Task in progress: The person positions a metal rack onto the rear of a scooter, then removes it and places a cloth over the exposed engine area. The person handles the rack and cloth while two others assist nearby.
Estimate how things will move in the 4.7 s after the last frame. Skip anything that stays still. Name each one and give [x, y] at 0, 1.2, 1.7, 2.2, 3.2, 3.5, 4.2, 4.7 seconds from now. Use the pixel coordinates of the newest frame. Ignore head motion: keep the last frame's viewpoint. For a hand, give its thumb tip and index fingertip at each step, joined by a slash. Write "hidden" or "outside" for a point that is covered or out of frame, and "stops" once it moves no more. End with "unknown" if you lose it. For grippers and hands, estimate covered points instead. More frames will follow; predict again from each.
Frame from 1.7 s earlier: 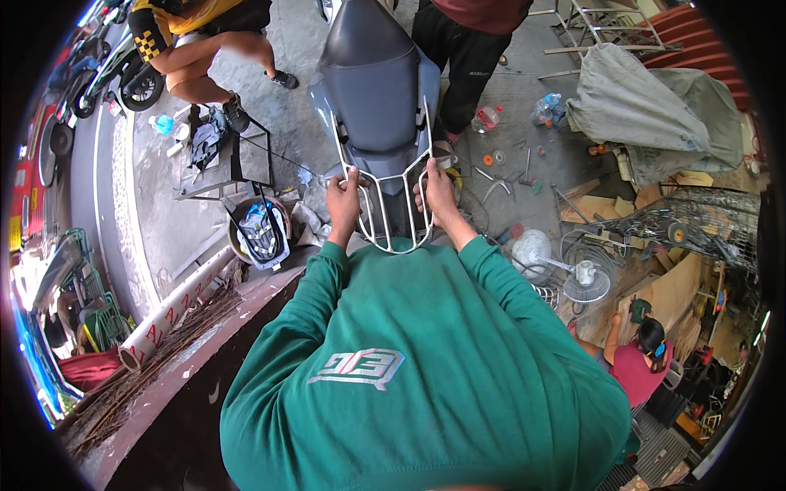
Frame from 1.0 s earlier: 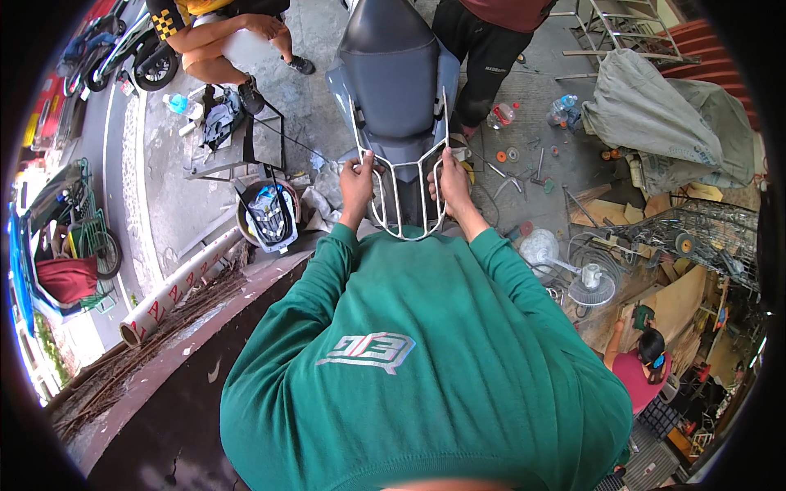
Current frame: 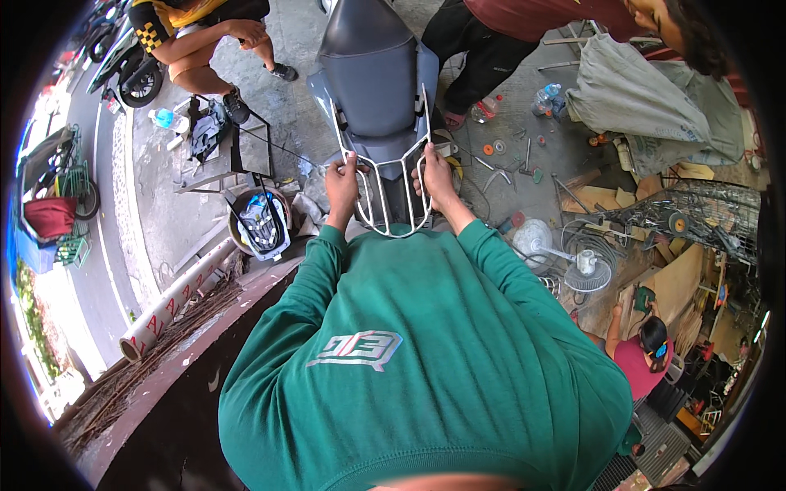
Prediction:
chrome luggage rack: [389, 171] [389, 171] [391, 179] [397, 190] [392, 188] stops
white-framed sunglasses: hidden hidden hidden hidden [290, 168] [318, 159] stops
left hand: [352, 152]/[352, 161] [354, 155]/[352, 166] [352, 163]/[352, 171] [255, 99]/[278, 25] [321, 174]/[317, 178] [345, 171]/[339, 176] stops
right hand: [430, 142]/[420, 158] [431, 145]/[421, 159] [433, 153]/[422, 169] [442, 160]/[430, 175] [439, 160]/[425, 173] [439, 160]/[425, 175] [440, 162]/[426, 177] [442, 165]/[429, 179]

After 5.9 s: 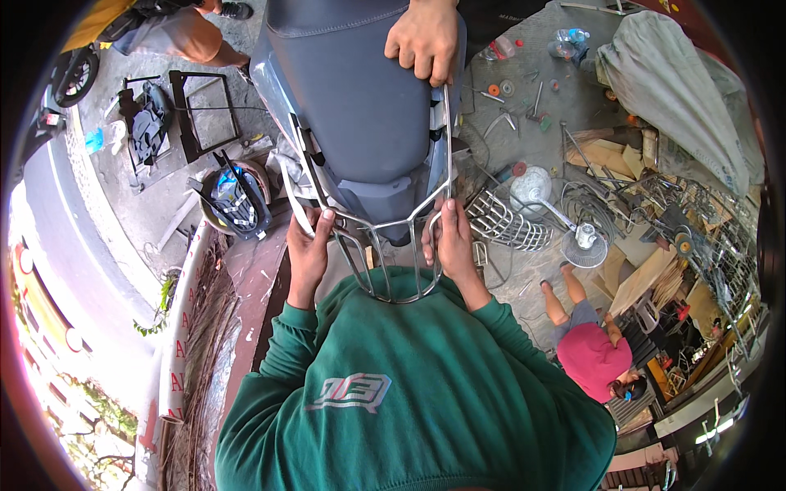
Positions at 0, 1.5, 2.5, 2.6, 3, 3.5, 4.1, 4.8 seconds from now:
chrome luggage rack: [391, 231] [392, 211] [387, 197] stops
white-framed sunglasses: [295, 190] [299, 182] [295, 176] stops
left hand: [327, 212]/[319, 223] [331, 191]/[327, 197] [327, 179]/[335, 181] stops
right hand: [452, 200]/[434, 209] [450, 181]/[432, 191] [446, 169]/[428, 180] [446, 168]/[428, 178] [445, 169]/[427, 177] [447, 166]/[429, 180] [444, 168]/[426, 172] [447, 166]/[428, 173]

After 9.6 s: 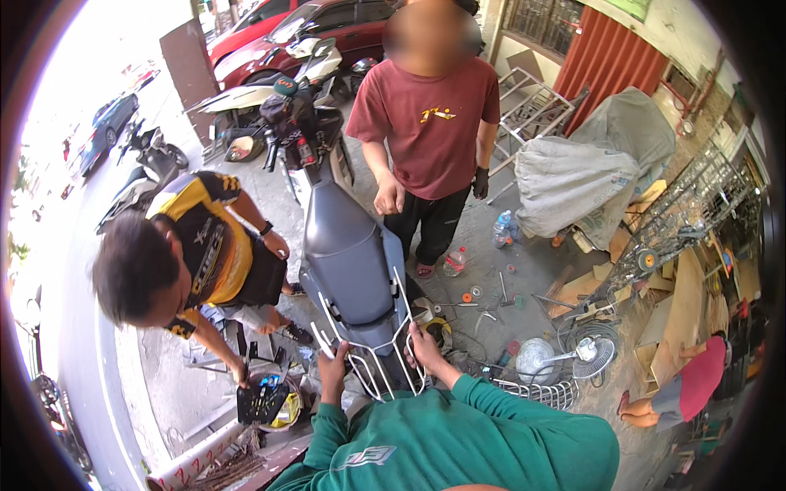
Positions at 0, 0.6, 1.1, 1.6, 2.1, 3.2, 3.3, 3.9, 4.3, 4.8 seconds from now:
chrome luggage rack: [381, 351] [506, 371] [492, 404] [490, 406] [474, 422] [507, 406] [513, 407] [532, 421] stops
white-framed sunglasses: [323, 340] [371, 309] [355, 278] [372, 292] [380, 298] [391, 355] [402, 366] [450, 445] [469, 447] [472, 433]
left hand: [344, 343]/[346, 347] [400, 344]/[398, 336] [377, 316]/[370, 298] [373, 321]/[373, 305] [379, 328]/[376, 323] [387, 381]/[385, 375] [391, 392]/[388, 389] [393, 389]/[395, 378] [397, 365]/[399, 355] [398, 356]/[400, 345]
right hand: [412, 322]/[407, 336] [540, 357]/[547, 348] [499, 408]/[514, 402] [501, 398]/[519, 388] [491, 415]/[503, 414] [499, 411]/[514, 403] [487, 416]/[501, 405] [479, 446]/[475, 446] [460, 454]/[456, 454] [467, 443]/[469, 440]

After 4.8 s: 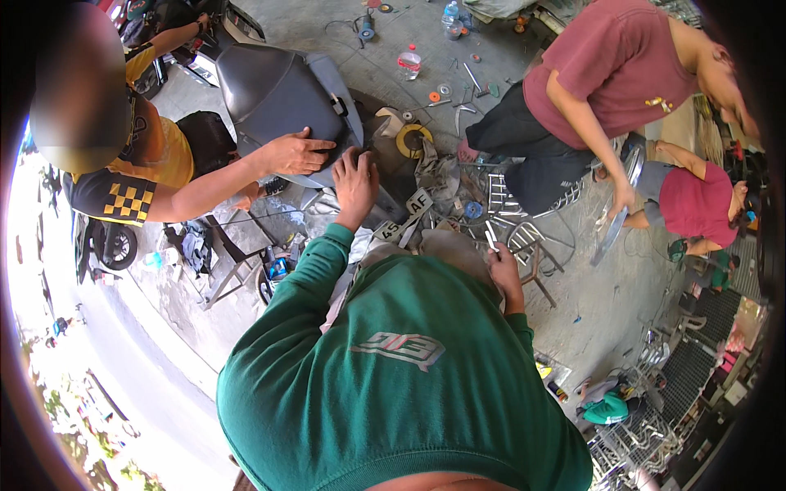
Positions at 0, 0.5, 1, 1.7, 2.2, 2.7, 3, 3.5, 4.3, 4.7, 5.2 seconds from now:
chrome luggage rack: [620, 203] [620, 203] [620, 203] [620, 203] [620, 203] [620, 203] [620, 203] [620, 203] [421, 276] [420, 249] [380, 198]
white-framed sunglasses: [491, 237] [499, 178] [550, 180] [582, 155] [491, 23] outside outside [342, 1] [334, 3] [333, 8] [321, 7]
left hand: [372, 167]/[369, 153] [360, 157]/[353, 138] [356, 159]/[348, 139] [357, 159]/[345, 137] [361, 177]/[339, 155] [365, 177]/[343, 159] [372, 172]/[346, 159] [364, 114]/[362, 128] [352, 106]/[361, 123] [354, 101]/[364, 120] [349, 100]/[359, 119]
right hand: [490, 250]/[490, 246] [508, 185]/[501, 181] [565, 188]/[559, 183] [599, 158]/[593, 155] [505, 12]/[499, 14] outside outside outside [329, 0]/[334, 3] [326, 6]/[332, 8] [314, 5]/[319, 7]

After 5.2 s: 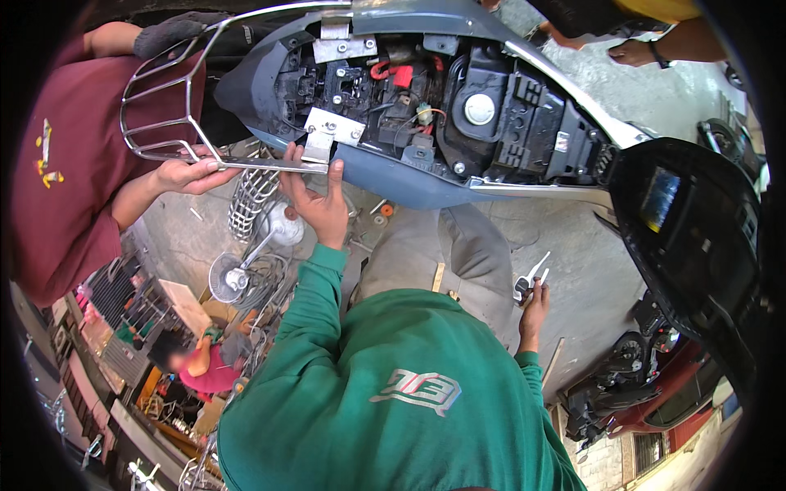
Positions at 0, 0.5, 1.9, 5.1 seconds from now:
white-framed sunglasses: [531, 280] [559, 263] [541, 253] hidden
left hand: [341, 161]/[301, 146] [349, 189]/[317, 177] [370, 192]/[360, 185] unknown
right hand: [539, 282]/[533, 279] [559, 263]/[555, 265] [547, 264]/[549, 242] outside

